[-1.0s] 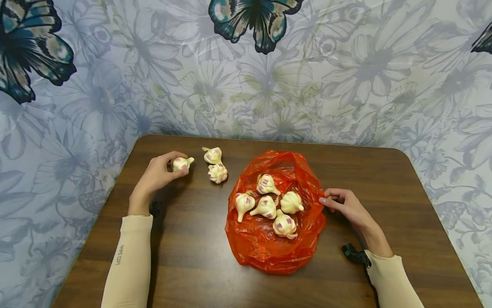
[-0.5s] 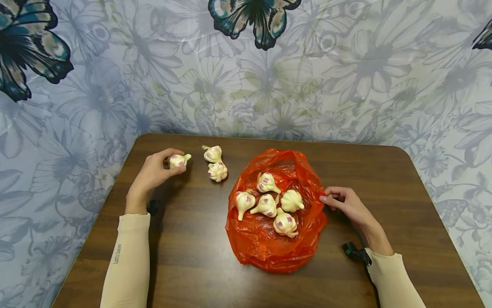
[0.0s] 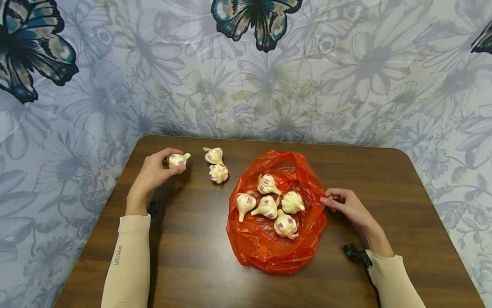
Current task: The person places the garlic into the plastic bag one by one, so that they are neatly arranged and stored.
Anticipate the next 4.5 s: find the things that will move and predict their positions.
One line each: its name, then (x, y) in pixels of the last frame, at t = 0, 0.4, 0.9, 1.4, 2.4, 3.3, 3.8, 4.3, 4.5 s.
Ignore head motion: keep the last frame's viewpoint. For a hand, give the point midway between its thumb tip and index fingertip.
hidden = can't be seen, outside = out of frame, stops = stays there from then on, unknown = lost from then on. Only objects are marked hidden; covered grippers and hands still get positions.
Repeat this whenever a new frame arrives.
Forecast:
white garlic bulb with purple marks: (177, 161) (179, 157) (182, 155) (198, 152) (249, 164) (283, 162) (286, 163) (287, 174) (286, 181)
left hand: (182, 161) (184, 155) (187, 153) (204, 151) (257, 165) (292, 163) (297, 165) (295, 177) (294, 185)

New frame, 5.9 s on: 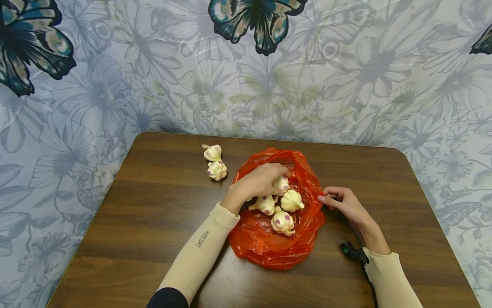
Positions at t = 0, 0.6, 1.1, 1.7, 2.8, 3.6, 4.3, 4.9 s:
left hand: (288, 186) (287, 182) (277, 175) (265, 169) (215, 160) (209, 162) (219, 175) (221, 180)

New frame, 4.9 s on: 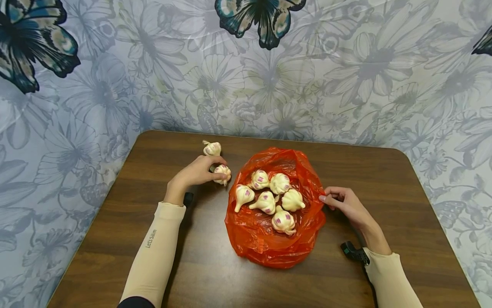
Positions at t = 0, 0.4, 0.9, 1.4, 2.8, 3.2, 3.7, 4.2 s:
white garlic bulb with purple marks: (222, 173) (222, 174) (223, 174) (224, 173) (215, 154) (234, 158) (253, 161) (273, 163)
left hand: (226, 172) (225, 173) (224, 175) (225, 174) (218, 154) (237, 158) (255, 162) (277, 164)

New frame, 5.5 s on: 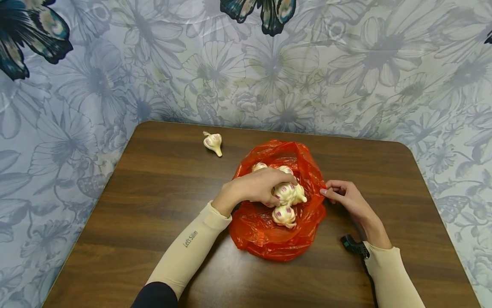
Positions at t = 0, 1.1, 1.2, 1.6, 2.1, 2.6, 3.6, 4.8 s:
left hand: (289, 195) (286, 186) (284, 184) (266, 170) (248, 157) (225, 147) (213, 136) (217, 146)

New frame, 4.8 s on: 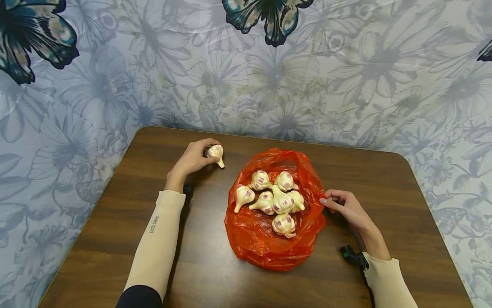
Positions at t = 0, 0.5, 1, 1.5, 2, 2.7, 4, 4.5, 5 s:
white garlic bulb with purple marks: (215, 152) (208, 146) (213, 146) (223, 147) (238, 152) (267, 160) (275, 174) stops
left hand: (219, 151) (211, 146) (215, 145) (227, 148) (243, 152) (273, 162) (279, 175) (281, 175) (280, 168)

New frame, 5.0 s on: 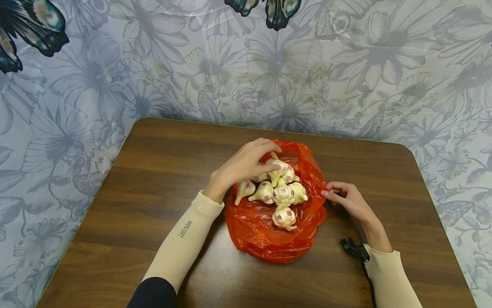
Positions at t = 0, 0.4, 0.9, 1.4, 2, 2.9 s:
left hand: (281, 160) (277, 156) (265, 150) (257, 146) (226, 140) (222, 137)

